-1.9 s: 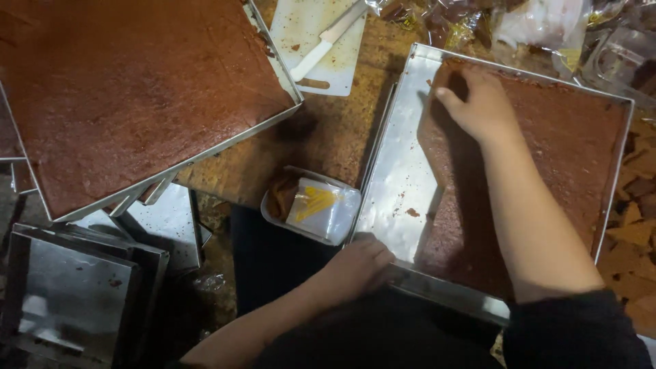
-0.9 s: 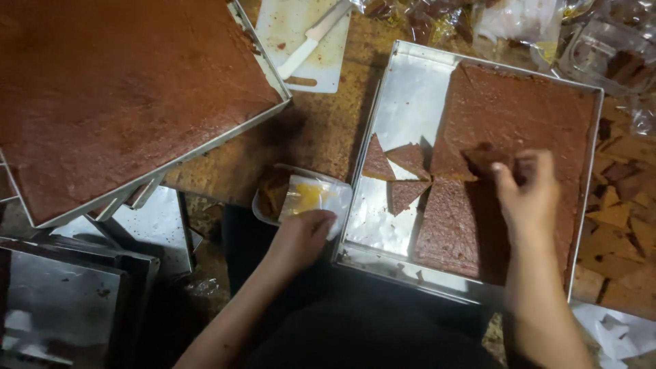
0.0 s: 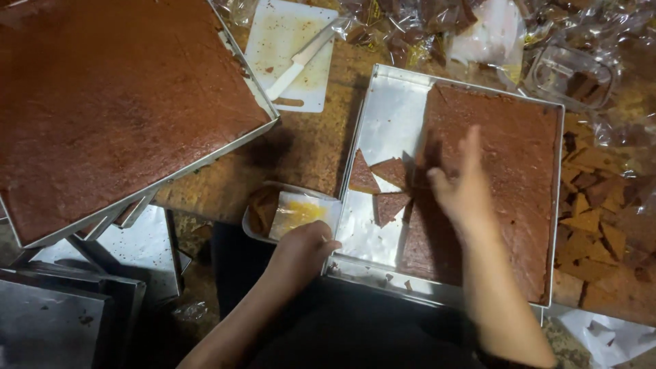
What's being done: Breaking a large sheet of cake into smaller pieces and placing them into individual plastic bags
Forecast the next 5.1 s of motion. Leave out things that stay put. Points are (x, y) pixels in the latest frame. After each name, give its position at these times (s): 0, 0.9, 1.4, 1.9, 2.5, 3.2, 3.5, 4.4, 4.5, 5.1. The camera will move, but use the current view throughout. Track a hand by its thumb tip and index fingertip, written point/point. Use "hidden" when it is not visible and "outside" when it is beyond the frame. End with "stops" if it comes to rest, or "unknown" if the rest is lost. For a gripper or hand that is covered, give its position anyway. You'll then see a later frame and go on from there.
metal baking tray of cut cake: (449, 187) (449, 187) (449, 187) (449, 187) (449, 187) (449, 187) (449, 187) (449, 181) (448, 184) (452, 200)
triangular cake piece: (391, 171) (382, 172) (362, 178) (337, 186) hidden hidden hidden hidden hidden hidden
triangular cake piece: (362, 175) (362, 175) (362, 175) (362, 175) (374, 159) (368, 228) hidden hidden hidden hidden
clear bag with yellow print: (302, 213) (298, 214) (296, 191) (339, 191) hidden hidden hidden hidden hidden hidden
clear bag with yellow print: hidden hidden hidden (300, 216) (296, 210) (368, 232) hidden hidden hidden hidden
left hand: (336, 245)/(333, 240) (334, 246)/(327, 239) (332, 219)/(345, 194) (358, 247)/(378, 219) (321, 232)/(322, 226) (367, 266)/(384, 248) (334, 239)/(329, 232) (374, 276)/(371, 262) (362, 269)/(357, 269) (348, 290)/(342, 288)
right hand: (438, 177)/(472, 129) (390, 181)/(385, 160) (355, 238)/(335, 225) (362, 220)/(356, 227) (371, 170)/(366, 151) (404, 240)/(373, 212) (417, 203)/(400, 184) (407, 167)/(410, 143) (387, 181)/(393, 172) (423, 268)/(426, 253)

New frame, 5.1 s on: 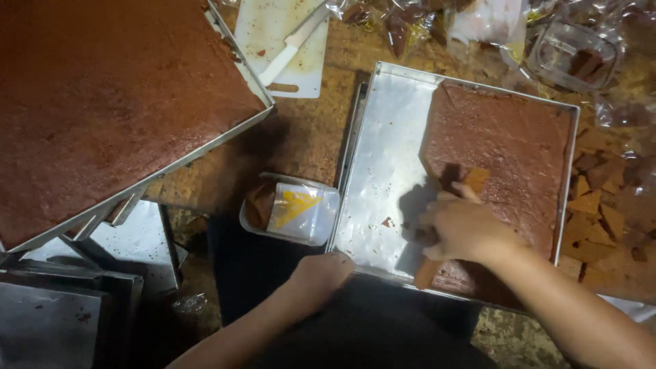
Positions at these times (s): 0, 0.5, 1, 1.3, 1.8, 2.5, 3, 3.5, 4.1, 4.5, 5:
triangular cake piece: (473, 182) (501, 201) (365, 220) (406, 203) hidden hidden hidden hidden hidden hidden hidden
triangular cake piece: hidden hidden hidden hidden (462, 235) (457, 224) (457, 224) (369, 221) hidden hidden hidden
triangular cake piece: hidden hidden hidden hidden hidden hidden hidden (469, 234) (460, 225) (461, 227) (508, 236)
clear bag with yellow print: (297, 210) (302, 205) (327, 180) (406, 208) hidden hidden hidden hidden hidden hidden hidden
clear bag with yellow print: hidden hidden hidden (300, 209) (296, 208) (301, 200) (303, 196) (333, 189) hidden hidden hidden
left hand: (351, 279)/(344, 277) (324, 229)/(321, 232) (351, 228)/(370, 200) (351, 236)/(358, 221) (312, 230)/(306, 228) (317, 213)/(322, 213) (322, 212)/(322, 206) (365, 233)/(374, 209) (330, 223)/(329, 219) (322, 217)/(327, 212) (335, 231)/(349, 218)
right hand: (428, 255)/(430, 239) (502, 222)/(506, 195) (377, 238)/(365, 217) (428, 225)/(418, 207) (452, 255)/(467, 222) (443, 232)/(462, 215) (444, 232)/(458, 211) (379, 245)/(371, 241) (463, 253)/(451, 208) (466, 267)/(458, 227) (492, 250)/(500, 230)

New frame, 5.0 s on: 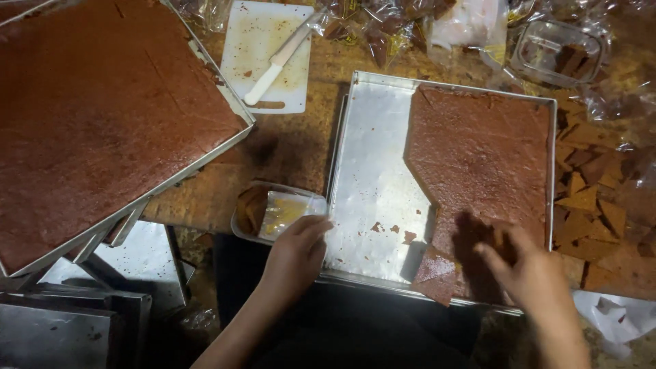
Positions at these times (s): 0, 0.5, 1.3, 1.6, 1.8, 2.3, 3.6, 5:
triangular cake piece: (494, 238) (380, 221) hidden hidden hidden hidden hidden hidden
triangular cake piece: (433, 266) (432, 266) (430, 265) (454, 237) (455, 240) (454, 230) (465, 38) hidden
triangular cake piece: (437, 288) (437, 288) (437, 288) (437, 288) (437, 288) (437, 288) (432, 277) (376, 252)
clear bag with yellow print: (290, 214) (372, 224) hidden hidden hidden hidden hidden hidden
clear bag with yellow print: hidden (287, 216) (292, 211) (343, 235) (345, 236) (345, 233) (460, 56) hidden
clear bag with yellow print: hidden hidden hidden (289, 218) (289, 218) (289, 218) (288, 216) (346, 231)
left hand: (321, 240)/(334, 227) (382, 278)/(408, 254) (332, 243)/(336, 237) (357, 272)/(361, 265) (360, 270)/(362, 265) (356, 268)/(358, 263) (319, 248)/(317, 241) (368, 275)/(385, 251)
right hand: (480, 253)/(488, 231) (395, 256)/(379, 229) (420, 291)/(432, 267) (448, 251)/(463, 246) (455, 252)/(471, 246) (456, 244)/(472, 237) (431, 255)/(432, 219) (387, 267)/(391, 252)

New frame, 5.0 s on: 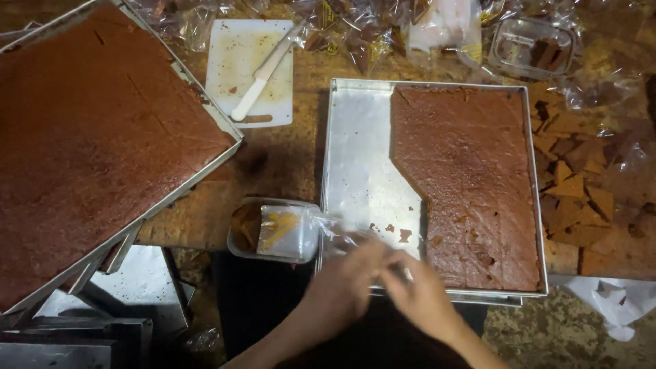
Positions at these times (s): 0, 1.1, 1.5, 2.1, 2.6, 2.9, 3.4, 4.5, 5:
triangular cake piece: hidden (336, 217) (380, 212) (381, 167) hidden hidden hidden hidden hidden
triangular cake piece: hidden hidden (365, 247) (365, 247) (367, 232) (323, 217) hidden hidden hidden
triangular cake piece: hidden (399, 137) (399, 137) (399, 137) (399, 137) (399, 137) (387, 138) (371, 199) hidden
clear bag with yellow print: (286, 231) (286, 231) (290, 222) (388, 186) hidden hidden hidden hidden hidden
clear bag with yellow print: hidden hidden hidden (284, 226) (285, 226) (317, 208) hidden hidden hidden
clear bag with yellow print: hidden hidden hidden hidden hidden (283, 229) (283, 225) (286, 227) (302, 190)
left hand: (368, 280)/(383, 255) (350, 260)/(354, 248) (313, 246)/(312, 244) (325, 253)/(332, 236) (309, 255)/(322, 232) (338, 257)/(357, 225) (315, 245)/(313, 241) (318, 251)/(313, 245) (350, 235)/(351, 221)
right hand: (386, 271)/(389, 255) (339, 239)/(334, 199) (391, 221)/(394, 202) (402, 208)/(415, 189) (361, 246)/(361, 226) (352, 246)/(347, 240) (370, 159)/(392, 131) (385, 190)/(386, 157) (350, 253)/(340, 234)

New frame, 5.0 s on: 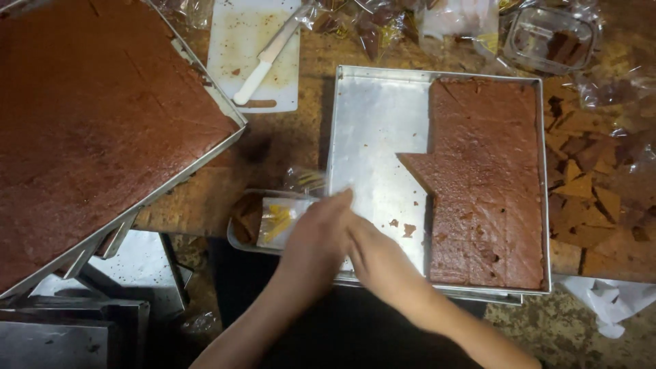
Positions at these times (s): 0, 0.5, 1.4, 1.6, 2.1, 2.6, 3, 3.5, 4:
scored chocolate cake sheet: (487, 181) (487, 181) (485, 180) (490, 196) (497, 180) stops
triangular cake piece: hidden hidden hidden hidden (525, 198) (540, 195) (354, 207) hidden hidden
triangular cake piece: hidden hidden hidden hidden hidden (494, 239) (494, 239) (488, 235) (357, 226)
clear bag with yellow print: hidden hidden (285, 223) (285, 223) (285, 223) (287, 216) (328, 189) hidden hidden
clear bag with yellow print: hidden hidden hidden hidden hidden hidden (285, 222) (288, 216) (325, 201)
left hand: (356, 230)/(359, 216) (321, 236)/(316, 234) (374, 291)/(356, 271) (371, 292)/(352, 274) (349, 276)/(338, 275) (309, 236)/(310, 230) (350, 241)/(366, 203) (311, 236)/(311, 242) (344, 239)/(357, 208)
right hand: (356, 248)/(346, 229) (393, 192)/(402, 174) (392, 164)/(405, 157) (387, 214)/(417, 205) (461, 277)/(463, 255) (521, 211)/(542, 179) (371, 242)/(366, 235) (479, 248)/(497, 210) (387, 262)/(374, 225)

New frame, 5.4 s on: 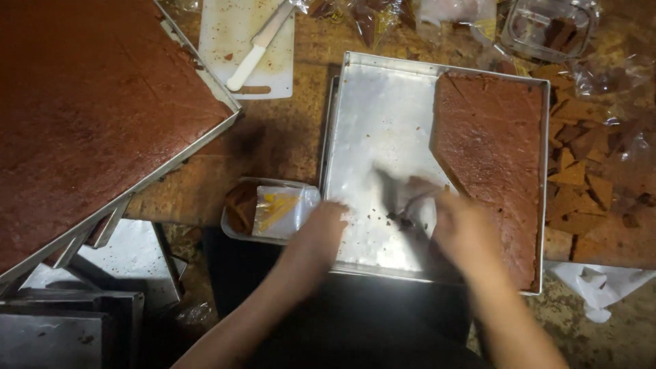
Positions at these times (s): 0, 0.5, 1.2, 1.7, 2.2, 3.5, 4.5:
triangular cake piece: hidden hidden (442, 247) (358, 214) (465, 107) hidden hidden
clear bag with yellow print: hidden hidden (281, 207) (314, 197) (462, 112) hidden hidden
clear bag with yellow print: hidden hidden hidden hidden (280, 213) (281, 208) (343, 193)
left hand: (342, 233)/(351, 214) (309, 227)/(321, 210) (309, 238)/(309, 229) (325, 228)/(337, 191) (376, 262)/(385, 243) (306, 230)/(307, 226) (361, 231)/(386, 207)
right hand: (429, 213)/(420, 193) (419, 247)/(415, 222) (438, 221)/(446, 211) (381, 236)/(370, 210) (457, 144)/(463, 118) (388, 198)/(387, 191) (365, 219)/(362, 217)

